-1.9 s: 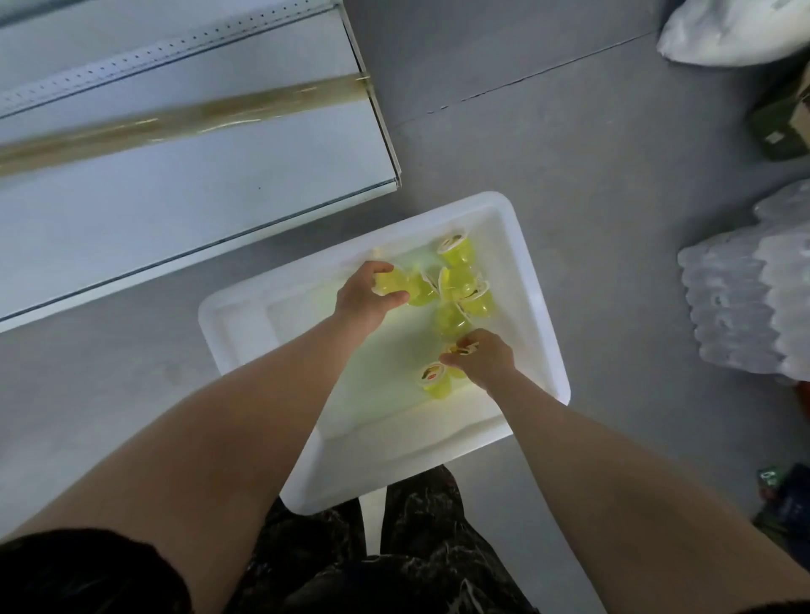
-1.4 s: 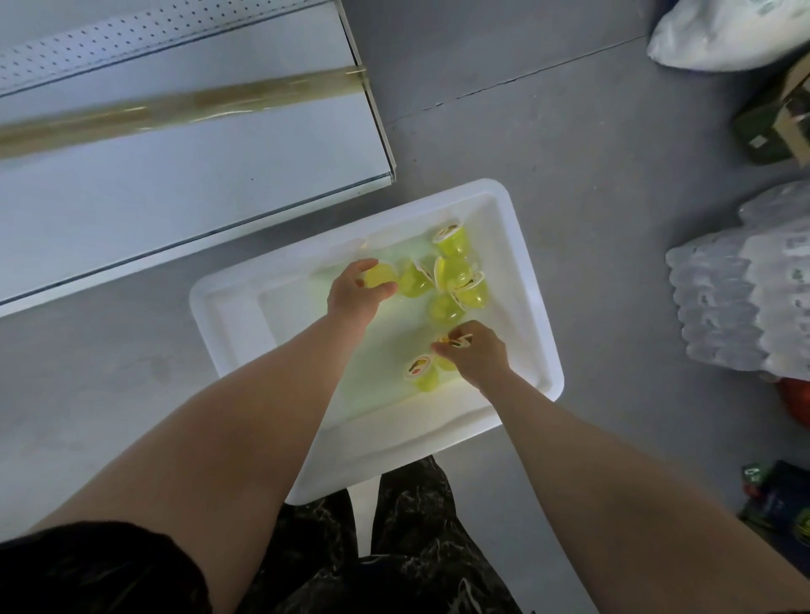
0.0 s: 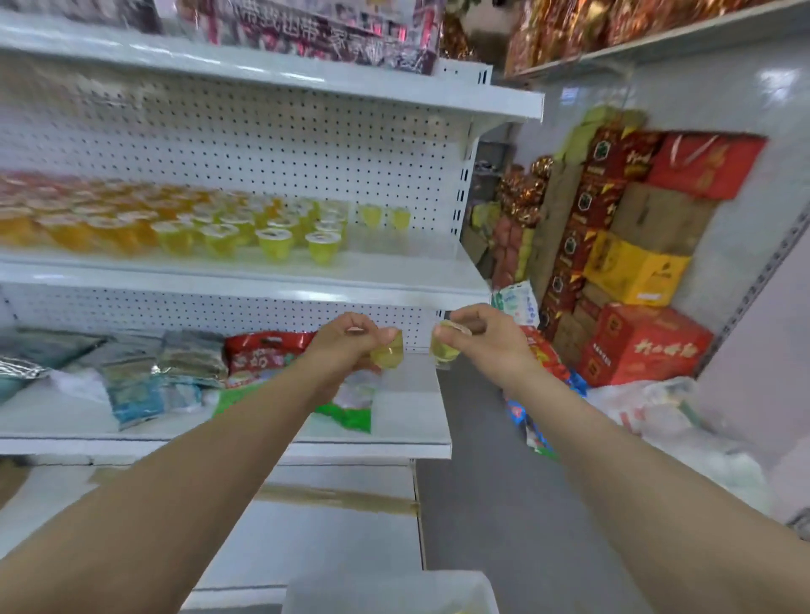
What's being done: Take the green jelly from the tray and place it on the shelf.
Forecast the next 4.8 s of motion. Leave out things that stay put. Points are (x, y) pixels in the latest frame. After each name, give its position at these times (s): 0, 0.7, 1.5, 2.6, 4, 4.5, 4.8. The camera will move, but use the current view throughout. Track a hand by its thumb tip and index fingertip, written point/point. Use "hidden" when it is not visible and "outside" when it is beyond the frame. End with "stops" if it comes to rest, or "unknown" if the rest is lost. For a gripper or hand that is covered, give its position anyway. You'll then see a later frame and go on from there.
green jelly cup: (389, 349) (372, 223) (369, 227) hidden hidden hidden hidden
green jelly cup: (445, 342) (422, 242) (402, 226) hidden hidden hidden hidden
left hand: (394, 336)/(378, 333) (377, 216)/(371, 200) (376, 222)/(361, 210) (428, 191)/(402, 187) outside outside outside
right hand: (434, 330)/(450, 321) (408, 230)/(427, 220) (393, 220)/(405, 212) (447, 194)/(460, 199) outside outside outside

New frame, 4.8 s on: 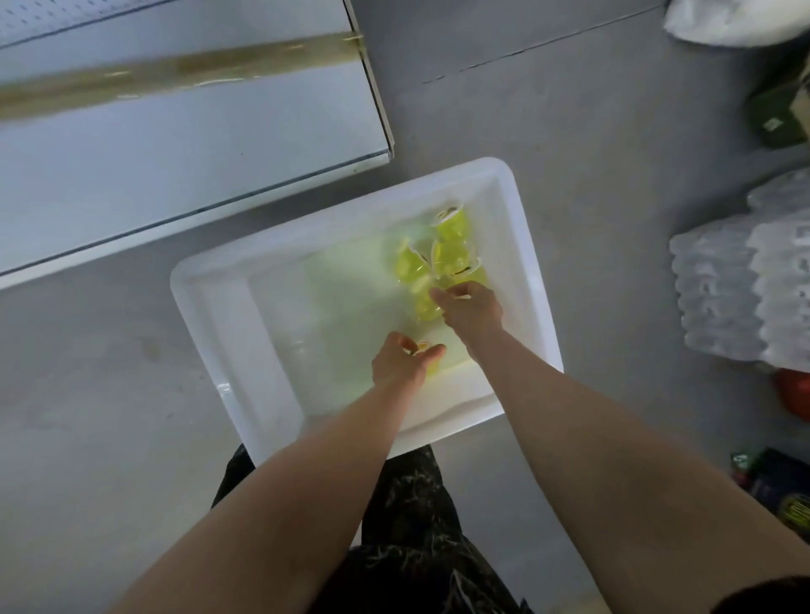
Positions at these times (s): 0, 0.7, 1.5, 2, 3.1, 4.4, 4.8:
green jelly cup: (428, 358) (397, 365) hidden hidden hidden hidden hidden
left hand: (440, 346)/(415, 351) (418, 348)/(386, 352) unknown

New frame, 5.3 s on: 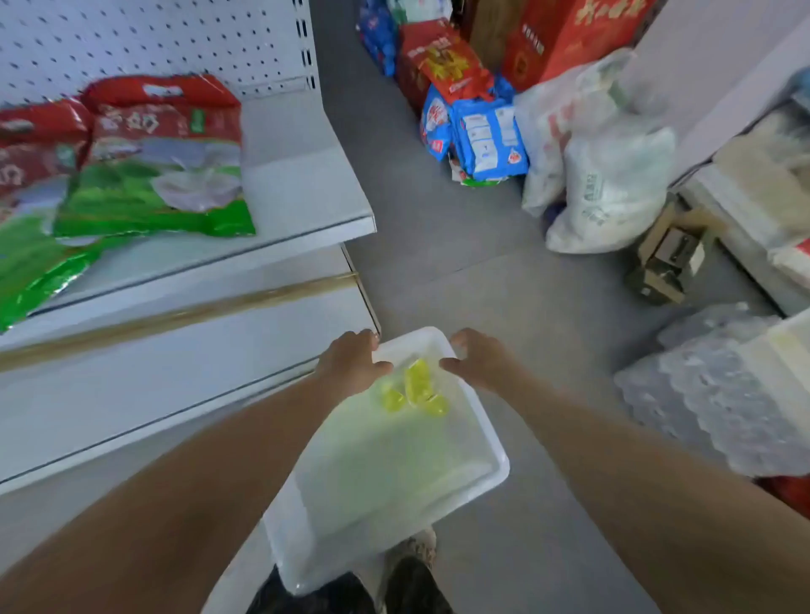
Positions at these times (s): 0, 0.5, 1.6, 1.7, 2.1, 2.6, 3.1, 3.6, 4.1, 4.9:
green jelly cup: (392, 398) (391, 394) (368, 423) (368, 414) (348, 360) (203, 144) outside outside outside outside
green jelly cup: (434, 404) (431, 406) (412, 419) (414, 407) (406, 338) (317, 139) outside outside outside outside
left hand: (390, 364)/(372, 348) (399, 406)/(387, 382) (382, 411)/(364, 408) (380, 401)/(361, 400) (360, 340)/(339, 347) (237, 80)/(183, 90) outside outside outside unknown
right hand: (443, 362)/(454, 342) (417, 412)/(435, 392) (400, 411)/(417, 401) (399, 401)/(417, 388) (389, 328)/(410, 307) (255, 99)/(305, 22) outside outside outside outside

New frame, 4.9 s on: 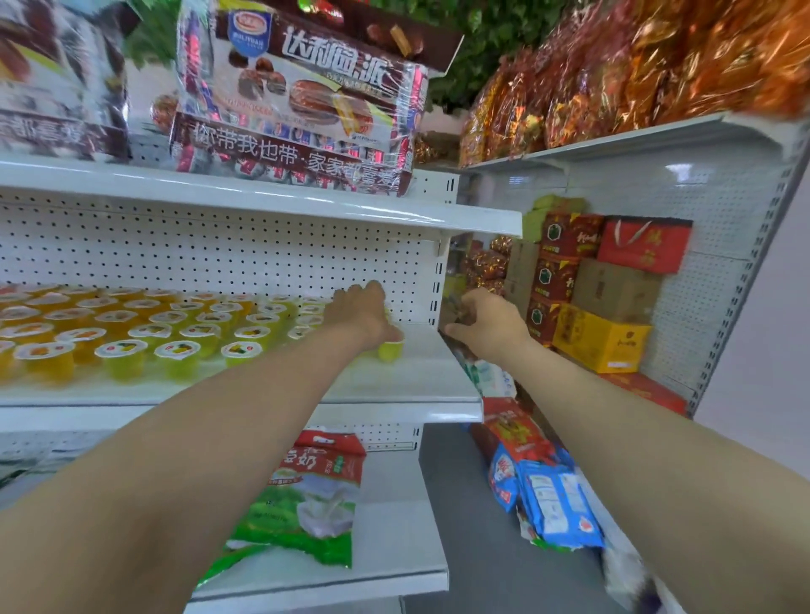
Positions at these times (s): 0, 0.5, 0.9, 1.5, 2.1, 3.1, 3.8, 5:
green jelly cup: outside outside outside outside outside outside outside (350, 361)
green jelly cup: outside outside outside outside outside outside outside (390, 358)
left hand: (400, 334)/(378, 300) (490, 373)/(453, 355) (489, 504)/(457, 482) outside outside outside outside (364, 367)/(350, 335)
right hand: (447, 327)/(465, 310) (545, 381)/(564, 360) (553, 506)/(569, 493) outside outside outside outside (376, 359)/(400, 352)

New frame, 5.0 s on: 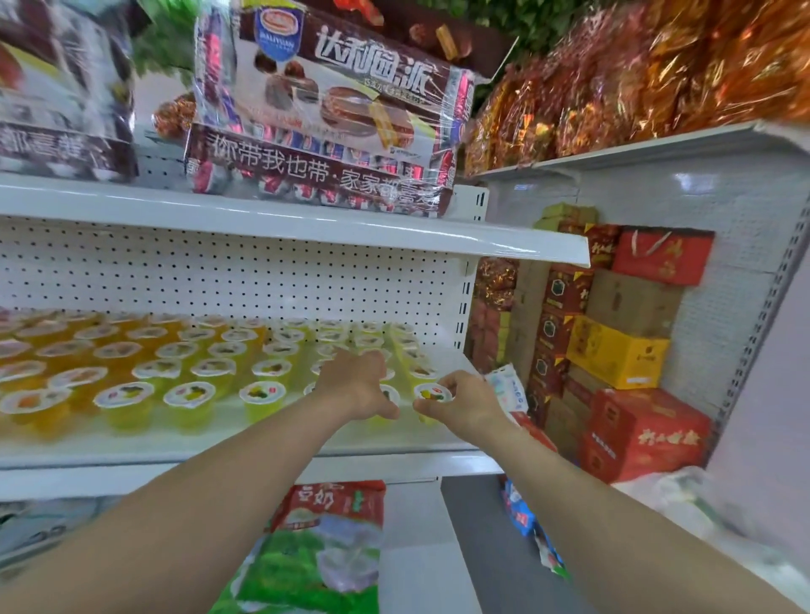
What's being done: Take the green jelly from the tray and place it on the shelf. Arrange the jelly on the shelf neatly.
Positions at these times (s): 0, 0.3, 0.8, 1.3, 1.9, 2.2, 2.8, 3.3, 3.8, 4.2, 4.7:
green jelly cup: (385, 403) (382, 401) (363, 414) hidden hidden hidden hidden hidden hidden hidden hidden
left hand: (401, 410)/(383, 370) (401, 408)/(377, 372) (343, 388)/(326, 329) outside unknown
right hand: (415, 401)/(440, 390) (407, 401)/(437, 381) (393, 388)/(420, 335) (89, 604)/(203, 471) unknown

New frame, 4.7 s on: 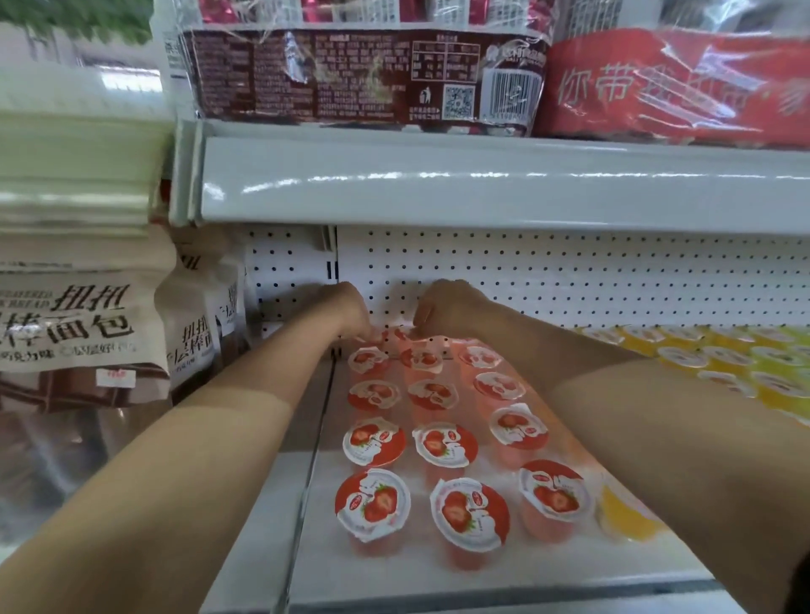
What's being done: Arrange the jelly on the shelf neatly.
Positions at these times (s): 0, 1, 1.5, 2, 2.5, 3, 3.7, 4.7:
red strawberry jelly cup: (373, 511) (373, 511) (373, 511) (373, 511) (373, 511) (373, 511) (373, 511) (385, 495)
red strawberry jelly cup: (470, 520) (470, 520) (470, 520) (470, 520) (470, 520) (470, 520) (470, 520) (467, 499)
red strawberry jelly cup: (445, 449) (445, 449) (445, 449) (445, 449) (445, 449) (446, 445) (455, 436) hidden
left hand: (380, 341)/(363, 329) (384, 374)/(373, 352) (390, 365)/(368, 352) (399, 412)/(383, 380) (400, 409)/(371, 382) (400, 458)/(377, 429) (404, 462)/(381, 417) (407, 531)/(373, 464)
right hand: (403, 339)/(422, 330) (421, 364)/(430, 349) (418, 366)/(439, 349) (421, 406)/(443, 397) (424, 405)/(440, 375) (433, 466)/(445, 431) (443, 463)/(448, 406) (478, 538)/(482, 462)

